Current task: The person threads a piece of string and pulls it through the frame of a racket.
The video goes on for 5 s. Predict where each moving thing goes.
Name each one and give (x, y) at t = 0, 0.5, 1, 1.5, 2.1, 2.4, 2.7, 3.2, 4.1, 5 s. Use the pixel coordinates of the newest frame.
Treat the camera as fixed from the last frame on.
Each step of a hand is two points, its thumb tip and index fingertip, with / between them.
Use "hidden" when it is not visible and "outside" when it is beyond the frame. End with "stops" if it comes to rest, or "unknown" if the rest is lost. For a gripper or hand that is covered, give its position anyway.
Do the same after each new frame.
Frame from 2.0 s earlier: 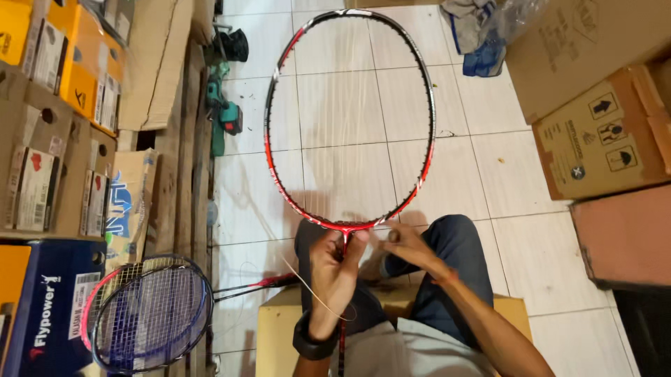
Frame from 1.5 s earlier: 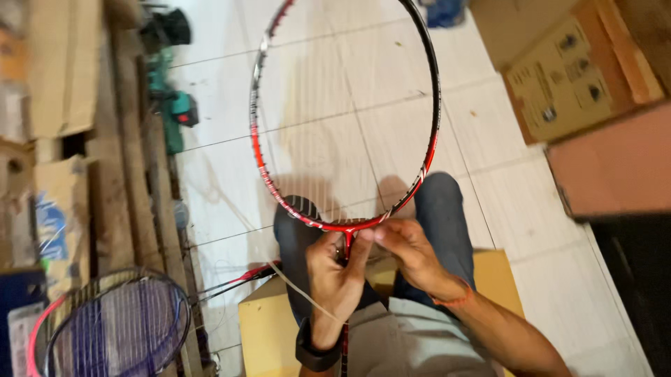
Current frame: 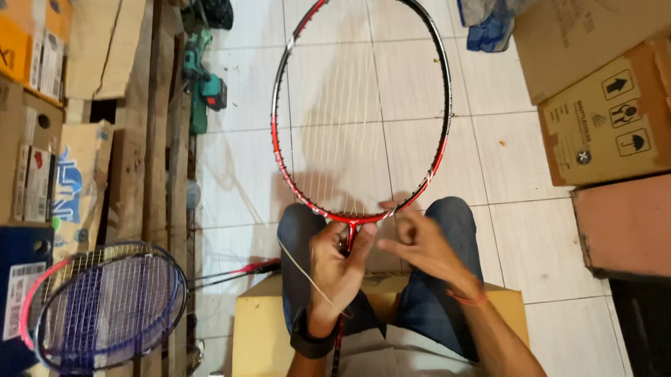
red and black badminton racket: (353, 220) (359, 227) (358, 222) (350, 229) (356, 235) (342, 237) (349, 225) (330, 225) (332, 229) (338, 224)
cream racket string: (346, 115) (355, 118) (352, 113) (343, 111) (352, 118) (333, 109) (344, 114) (328, 107) stops
left hand: (370, 223)/(374, 228) (378, 230)/(385, 228) (375, 226)/(381, 227) (366, 234)/(374, 228) (378, 241)/(382, 237) (365, 242)/(364, 253) (367, 228)/(373, 225) (348, 229)/(352, 232) (351, 233)/(359, 227) (356, 227)/(363, 220)
right hand: (379, 242)/(378, 208) (376, 229)/(398, 249) (396, 224)/(392, 240) (379, 223)/(392, 233) (371, 238)/(381, 258) (383, 230)/(394, 234) (381, 225)/(364, 231) (381, 230)/(392, 232) (372, 232)/(381, 226) (367, 216)/(372, 210)

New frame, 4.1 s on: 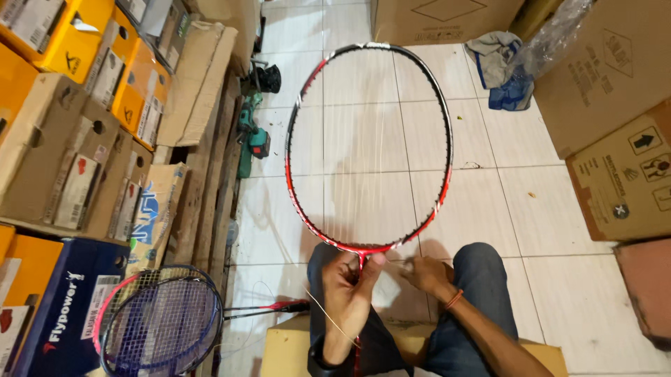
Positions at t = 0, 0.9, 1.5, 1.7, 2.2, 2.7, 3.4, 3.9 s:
red and black badminton racket: (363, 251) (368, 248) (383, 249) (386, 249) (383, 251) (388, 255) stops
cream racket string: (360, 157) (361, 157) (382, 157) (384, 156) (381, 157) (383, 163) stops
left hand: (380, 254)/(386, 252) (384, 251)/(390, 247) (399, 255)/(400, 254) (399, 255)/(403, 260) (396, 256)/(402, 253) (402, 259)/(409, 261) stops
right hand: (397, 271)/(406, 266) (392, 252)/(397, 247) (407, 278)/(425, 299) (404, 283)/(420, 305) (420, 275)/(413, 281) (412, 273)/(413, 280) (416, 275)/(415, 279) (419, 274)/(421, 277)

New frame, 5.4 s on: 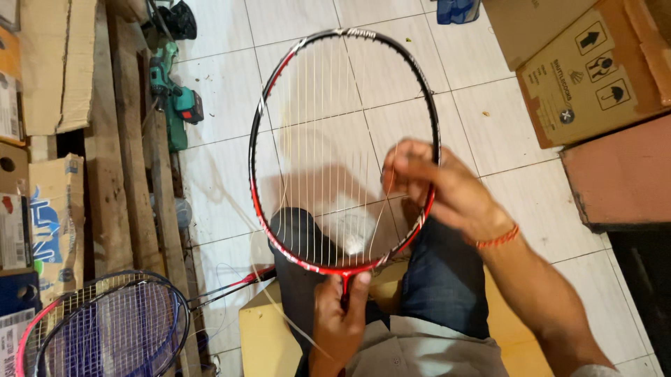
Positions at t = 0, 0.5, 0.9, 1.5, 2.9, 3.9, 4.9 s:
red and black badminton racket: (346, 272) (348, 314) (349, 316) (352, 317) (351, 317) (352, 313) (335, 257)
cream racket string: (333, 162) (336, 207) (336, 210) (339, 210) (339, 209) (336, 208) (305, 156)
left hand: (362, 279)/(358, 299) (365, 319)/(369, 309) (367, 320)/(375, 307) (368, 322)/(371, 309) (366, 325)/(368, 315) (366, 321)/(367, 304) (357, 257)/(363, 288)
right hand: (395, 164)/(392, 169) (389, 131)/(384, 135) (389, 133)/(387, 137) (400, 120)/(392, 86) (415, 81)/(417, 66) (401, 101)/(402, 102) (368, 266)/(355, 263)

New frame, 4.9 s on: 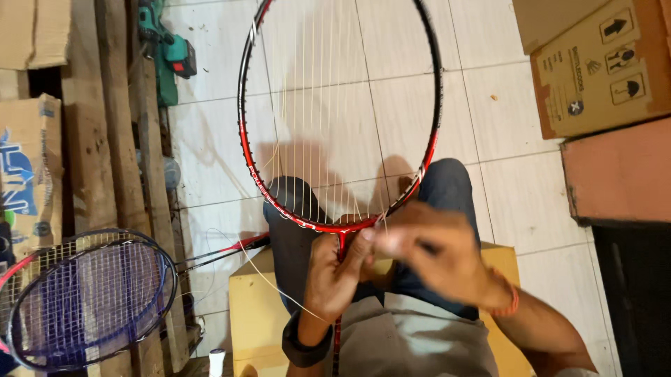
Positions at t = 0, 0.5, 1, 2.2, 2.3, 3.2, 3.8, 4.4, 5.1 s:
red and black badminton racket: (343, 230) (348, 245) (347, 243) (325, 230) (320, 230) (290, 202) (316, 205) (331, 200) (312, 207)
cream racket string: (325, 115) (332, 124) (331, 123) (306, 108) (301, 104) (294, 87) (311, 91) (315, 77) (300, 89)
left hand: (367, 232)/(369, 264) (374, 242)/(383, 238) (374, 241)/(382, 234) (349, 231)/(345, 270) (341, 237)/(346, 274) (311, 204)/(329, 208) (342, 204)/(350, 220) (350, 204)/(355, 211) (333, 212)/(353, 217)
right hand: (385, 243)/(369, 239) (385, 209)/(382, 203) (385, 209)/(380, 206) (415, 223)/(399, 207) (369, 222)/(364, 227) (377, 194)/(381, 192) (358, 197)/(378, 218) (440, 249)/(402, 205) (349, 199)/(364, 206)

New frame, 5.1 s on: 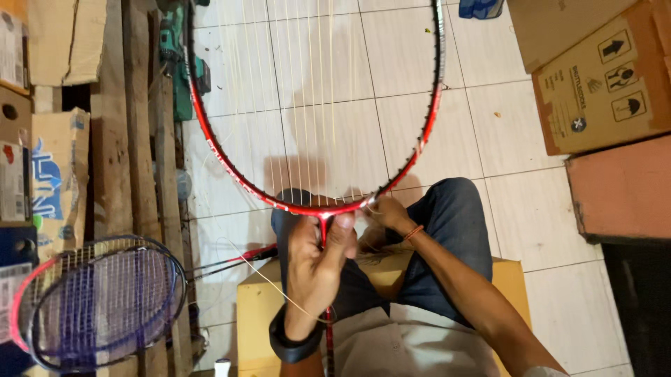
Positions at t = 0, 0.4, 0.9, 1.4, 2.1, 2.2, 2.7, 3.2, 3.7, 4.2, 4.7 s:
red and black badminton racket: (324, 213) (331, 208) (328, 208) (323, 208) (308, 225) (317, 219) (306, 231) (328, 217) (311, 216) (297, 226) (288, 216)
cream racket string: (312, 105) (320, 126) (321, 113) (314, 108) (305, 115) (310, 115) (296, 116) (313, 112) (305, 112) (292, 116) (282, 112)
left hand: (344, 217)/(362, 224) (351, 206)/(353, 226) (348, 207)/(353, 223) (342, 210)/(349, 231) (330, 225)/(340, 246) (338, 220)/(341, 242) (330, 229)/(338, 266) (345, 218)/(353, 230) (332, 214)/(340, 229) (316, 227)/(329, 240) (304, 214)/(317, 233)
right hand: (355, 211)/(370, 219) (392, 216)/(355, 215) (371, 199)/(380, 208) (400, 193)/(379, 168) (378, 193)/(377, 180) (371, 174)/(362, 168) (375, 183)/(382, 194) (370, 207)/(389, 237) (364, 192)/(357, 179) (370, 181)/(369, 193) (356, 221)/(363, 231)

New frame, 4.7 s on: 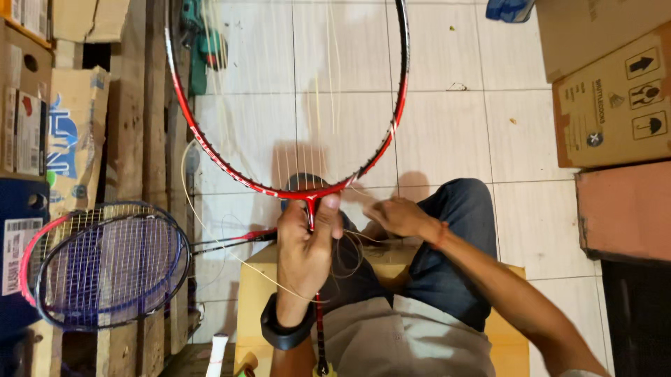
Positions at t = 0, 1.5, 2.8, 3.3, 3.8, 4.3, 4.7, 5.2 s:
red and black badminton racket: (310, 196) (332, 194) (310, 212) (336, 197) (308, 202) (331, 201) (331, 201) (341, 212)
cream racket string: (302, 94) (324, 100) (295, 101) (330, 96) (297, 97) (323, 97) (328, 96) (341, 103)
left hand: (328, 195)/(338, 216) (351, 194)/(356, 214) (332, 213)/(338, 260) (355, 198)/(360, 213) (328, 203)/(342, 207) (351, 202)/(355, 213) (362, 213)/(363, 217) (374, 208)/(379, 209)
right hand: (369, 211)/(373, 221) (392, 243)/(395, 239) (389, 177)/(392, 188) (390, 200)/(372, 215) (385, 205)/(392, 205) (373, 213)/(381, 234) (363, 238)/(368, 255) (394, 218)/(390, 220)

